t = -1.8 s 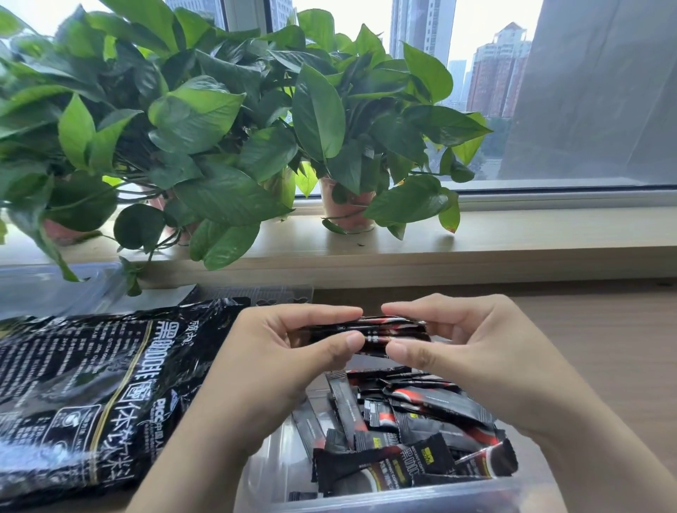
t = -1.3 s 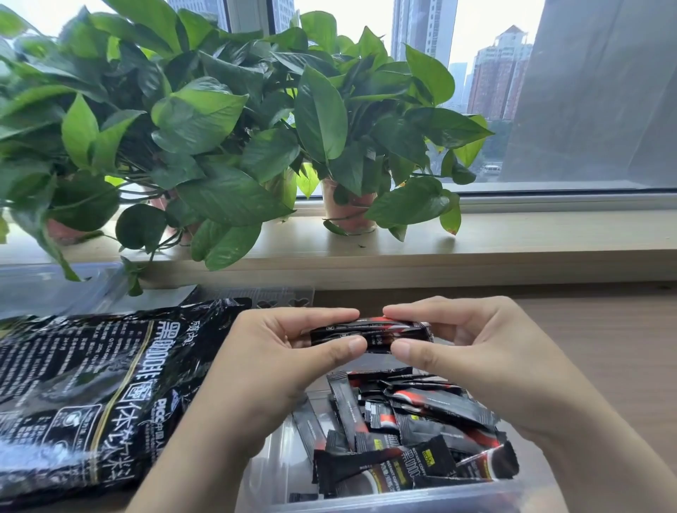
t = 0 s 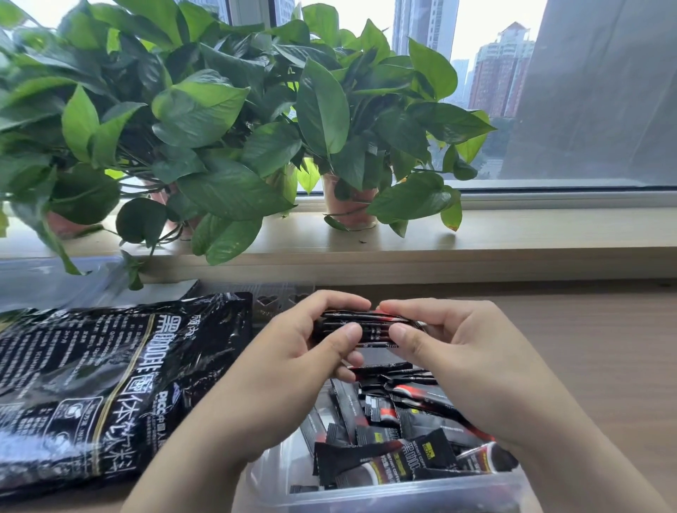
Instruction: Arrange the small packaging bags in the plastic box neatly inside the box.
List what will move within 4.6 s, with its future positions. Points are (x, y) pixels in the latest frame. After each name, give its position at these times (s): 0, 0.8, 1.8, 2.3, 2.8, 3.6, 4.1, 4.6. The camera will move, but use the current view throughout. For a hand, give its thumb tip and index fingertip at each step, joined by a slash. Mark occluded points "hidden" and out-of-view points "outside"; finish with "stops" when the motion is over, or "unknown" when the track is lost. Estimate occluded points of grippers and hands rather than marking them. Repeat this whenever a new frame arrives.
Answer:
bunch of black coffee sachets: (365, 328) (370, 347) (392, 340) (363, 359) (320, 395) (302, 435) (294, 446) (297, 462)
left hand: (359, 325)/(374, 307) (350, 334)/(368, 316) (291, 439)/(302, 345) unknown
right hand: (389, 328)/(377, 307) (379, 357)/(371, 326) (397, 364)/(395, 355) (368, 374)/(380, 380) (331, 400)/(359, 403) (301, 423)/(316, 436) (317, 441)/(306, 439) (362, 401)/(331, 423)

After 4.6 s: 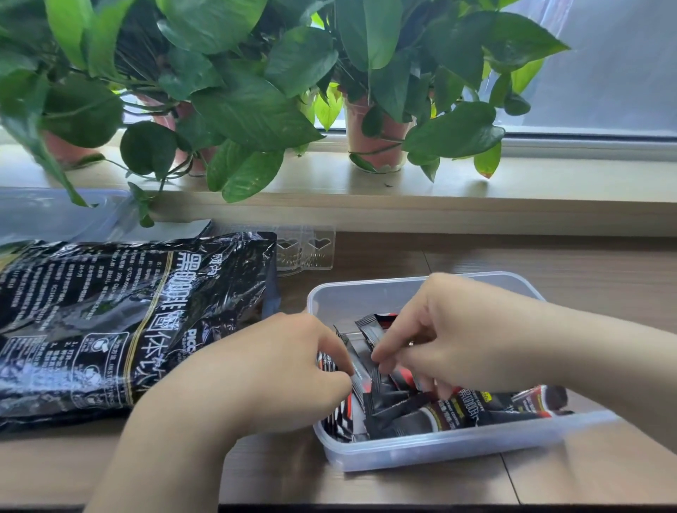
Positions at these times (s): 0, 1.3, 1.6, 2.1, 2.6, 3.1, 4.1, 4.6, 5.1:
bunch of black coffee sachets: (336, 402) (338, 407) (337, 407) (334, 410) (332, 398) (337, 392) (375, 405) stops
single black coffee sachet: (370, 344) (378, 353) (396, 310) (363, 357) (352, 381) (353, 377) hidden hidden hidden
second bunch of black coffee sachets: hidden hidden hidden hidden hidden (469, 336) (457, 326) (457, 319) (465, 302)
left hand: (344, 370)/(375, 366) (339, 371)/(372, 350) (343, 369)/(370, 351) (343, 380)/(368, 363) (348, 372)/(366, 343) (354, 347)/(376, 299) (364, 301)/(397, 287) (362, 301)/(400, 289) (360, 299)/(395, 289)
right hand: (403, 347)/(371, 367) (378, 367)/(403, 352) (375, 313)/(405, 321) (343, 355)/(376, 379) (351, 372)/(352, 369) (466, 281)/(433, 277) (459, 341)/(454, 320) (471, 327)/(466, 329) (462, 311)/(457, 311)

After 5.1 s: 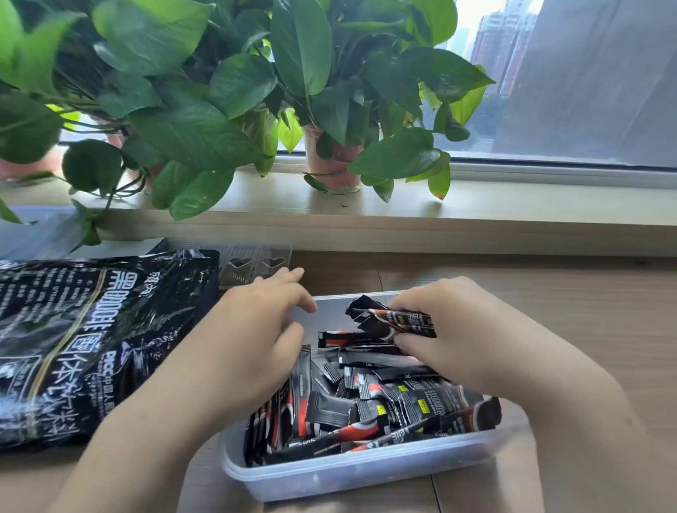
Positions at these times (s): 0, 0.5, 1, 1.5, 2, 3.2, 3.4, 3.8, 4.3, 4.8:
second bunch of black coffee sachets: (397, 319) (353, 296) (358, 300) (351, 297) (338, 291) (344, 303) (343, 312) (338, 323) (341, 312) (346, 308)
left hand: (291, 317)/(328, 307) (378, 294)/(350, 259) (344, 289)/(348, 289) (340, 277)/(332, 284) (340, 256)/(327, 273) (318, 243)/(346, 283) (327, 259)/(335, 294) (320, 262)/(328, 298) (368, 355)/(364, 281) (350, 317)/(355, 281)
right hand: (395, 329)/(391, 329) (356, 318)/(335, 292) (355, 320)/(334, 292) (348, 311)/(329, 272) (347, 268)/(347, 273) (355, 262)/(372, 295) (356, 288)/(362, 303) (361, 360)/(342, 302) (377, 312)/(356, 277) (363, 349)/(359, 267)

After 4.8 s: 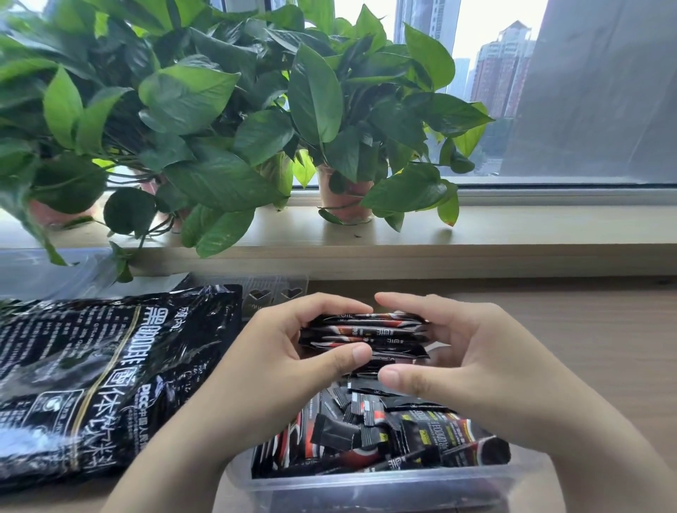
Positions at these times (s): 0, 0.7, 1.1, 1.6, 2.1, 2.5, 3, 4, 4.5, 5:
bunch of black coffee sachets: (277, 448) (277, 448) (277, 448) (277, 448) (277, 448) (277, 448) (287, 435) (286, 438) (284, 449) (283, 452)
second bunch of black coffee sachets: (365, 338) (359, 342) (363, 344) (359, 341) (369, 340) (397, 336) (398, 336) (399, 343) (396, 347) (396, 355)
left hand: (369, 348)/(373, 312) (361, 341)/(364, 315) (364, 328)/(363, 318) (345, 322)/(348, 321) (344, 313)/(352, 321) (270, 322)/(300, 324) (268, 397)/(316, 399) (281, 407)/(291, 433) (276, 416)/(315, 438) (302, 430)/(317, 420)
right hand: (383, 378)/(375, 298) (370, 362)/(364, 312) (375, 352)/(369, 334) (370, 355)/(360, 317) (375, 357)/(366, 332) (398, 363)/(395, 340) (402, 358)/(399, 339) (405, 360)/(402, 348) (403, 367)/(401, 356) (402, 373)/(399, 361)

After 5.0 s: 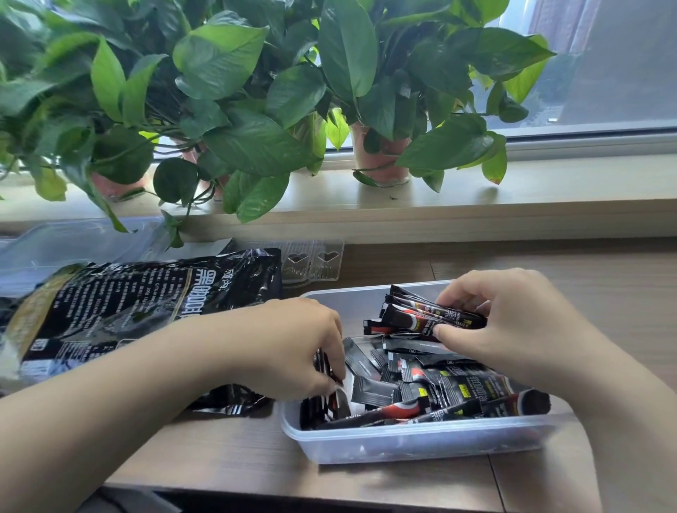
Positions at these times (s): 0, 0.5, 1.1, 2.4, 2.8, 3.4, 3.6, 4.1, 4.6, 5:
bunch of black coffee sachets: (323, 397) (324, 391) hidden (315, 410) (318, 406) hidden hidden hidden hidden hidden
second bunch of black coffee sachets: (432, 315) (431, 315) (415, 322) (355, 368) (351, 369) (349, 377) (350, 377) (345, 388) (346, 391) (343, 395)
left hand: (340, 381)/(354, 373) (335, 389)/(357, 385) (336, 381)/(344, 394) (321, 373)/(335, 386) (322, 370)/(326, 394) (323, 373)/(356, 373) (320, 377)/(355, 356) (328, 389)/(373, 373) (327, 395)/(373, 375) (333, 396)/(376, 377)
right hand: (438, 333)/(435, 321) (438, 332)/(438, 323) (420, 338)/(428, 338) (349, 373)/(378, 366) (354, 375)/(373, 373) (354, 374)/(371, 379) (362, 367)/(371, 379) (394, 342)/(364, 344) (401, 348)/(356, 363) (401, 356)/(373, 371)

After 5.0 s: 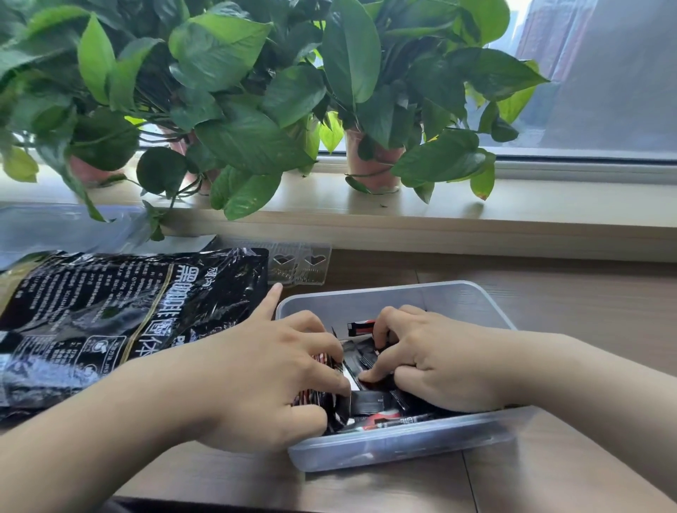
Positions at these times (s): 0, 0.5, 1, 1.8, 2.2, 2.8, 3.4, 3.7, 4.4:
second bunch of black coffee sachets: (326, 404) (334, 405) (333, 397) (333, 398) (333, 393) (340, 401) stops
single black coffee sachet: (376, 400) (376, 386) (384, 348) (359, 381) (350, 384) hidden hidden hidden hidden
small bunch of black coffee sachets: hidden hidden hidden hidden hidden (439, 362) (439, 367) (434, 369) (410, 342)
left hand: (316, 405)/(360, 386) (314, 405)/(367, 380) (315, 406)/(358, 376) (319, 401)/(355, 376) (312, 396)/(368, 354) (330, 408)/(358, 387) (325, 408)/(364, 391) stops
right hand: (386, 365)/(356, 379) (356, 398)/(363, 372) (353, 317)/(377, 331) (332, 355)/(353, 362) (352, 377)/(351, 371) (431, 312)/(403, 313) (449, 352)/(421, 345) (465, 380)/(423, 350) (421, 348)/(415, 325)

